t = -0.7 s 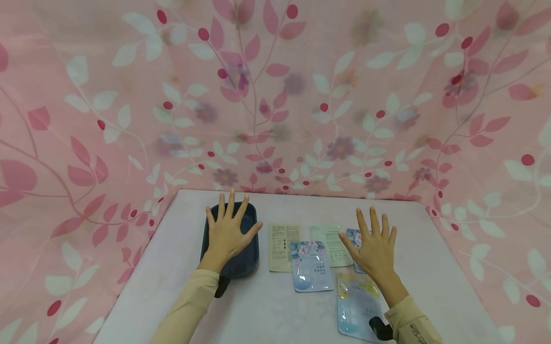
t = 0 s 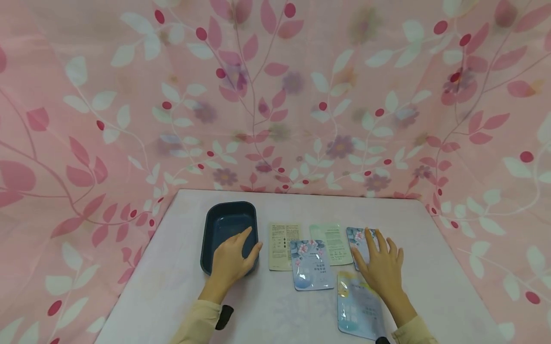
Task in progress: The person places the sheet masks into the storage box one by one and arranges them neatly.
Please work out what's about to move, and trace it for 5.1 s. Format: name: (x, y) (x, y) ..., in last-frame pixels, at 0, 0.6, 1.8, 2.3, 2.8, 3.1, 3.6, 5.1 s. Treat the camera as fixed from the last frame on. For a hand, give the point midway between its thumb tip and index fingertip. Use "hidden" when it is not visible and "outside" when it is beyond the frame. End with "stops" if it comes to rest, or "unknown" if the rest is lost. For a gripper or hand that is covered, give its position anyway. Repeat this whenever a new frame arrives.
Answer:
left hand: (254, 237) (257, 273) (261, 293) (249, 277) (238, 271) stops
right hand: (359, 241) (373, 270) (371, 284) (374, 278) (374, 277) (380, 275) (382, 276) (371, 285)

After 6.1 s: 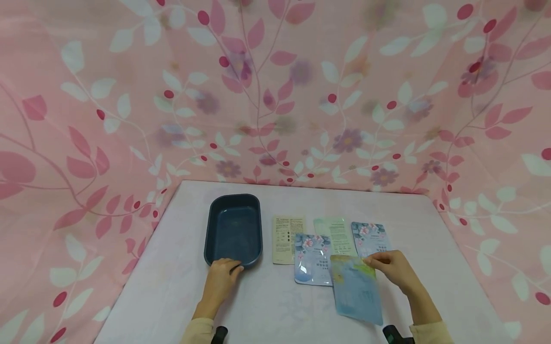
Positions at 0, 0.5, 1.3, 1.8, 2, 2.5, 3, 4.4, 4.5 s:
blue and yellow sheet mask packet: (356, 289) (335, 258) (268, 226) (245, 223) (238, 224) (229, 235) (233, 235) (233, 240) (233, 240)
right hand: (364, 263) (346, 241) (271, 205) (246, 201) (239, 203) (224, 213) (229, 214) (240, 216) (240, 217)

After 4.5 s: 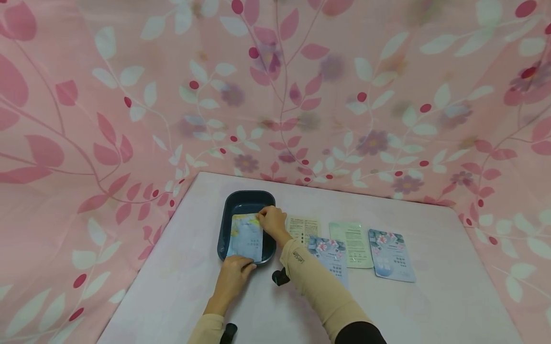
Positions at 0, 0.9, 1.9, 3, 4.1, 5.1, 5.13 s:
right hand: (255, 215) (253, 216) (256, 221) (319, 226) (417, 281) stops

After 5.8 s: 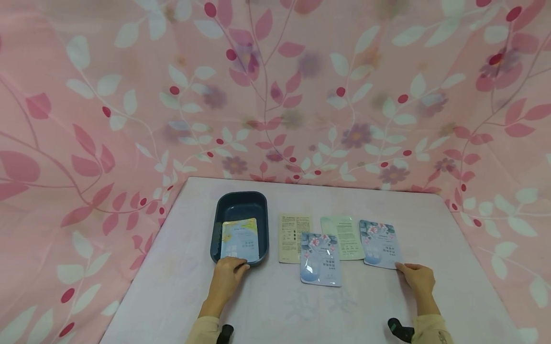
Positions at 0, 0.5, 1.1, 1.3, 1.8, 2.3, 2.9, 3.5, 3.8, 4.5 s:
blue floral sheet mask packet: (381, 245) (380, 244) (379, 238) (378, 238) (370, 230) (326, 215) (276, 206) (237, 209) (228, 216) (231, 224)
right hand: (402, 269) (399, 267) (395, 248) (394, 239) (382, 224) (335, 207) (281, 197) (244, 196) (235, 199) (235, 212)

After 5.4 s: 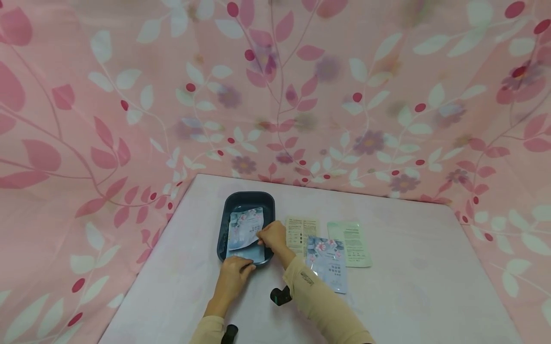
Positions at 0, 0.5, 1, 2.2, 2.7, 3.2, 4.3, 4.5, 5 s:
right hand: (257, 237) (257, 238) (259, 235) (382, 266) (382, 266) (372, 263) (363, 259) (363, 254) (365, 243)

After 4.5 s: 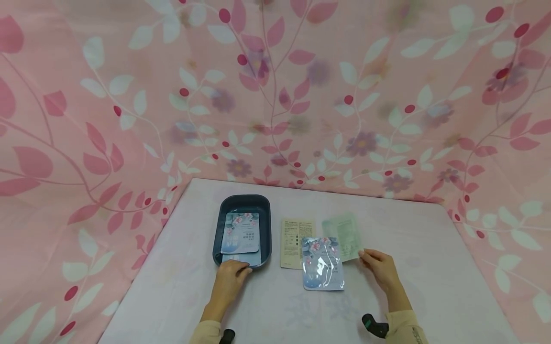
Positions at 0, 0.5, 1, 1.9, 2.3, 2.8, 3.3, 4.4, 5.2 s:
pale green sheet mask packet: (343, 238) (344, 234) (351, 237) (317, 219) (293, 216) (261, 213) (251, 217) (240, 226) (242, 228)
right hand: (358, 254) (360, 242) (362, 232) (326, 214) (301, 209) (268, 204) (253, 209) (245, 233) (252, 239)

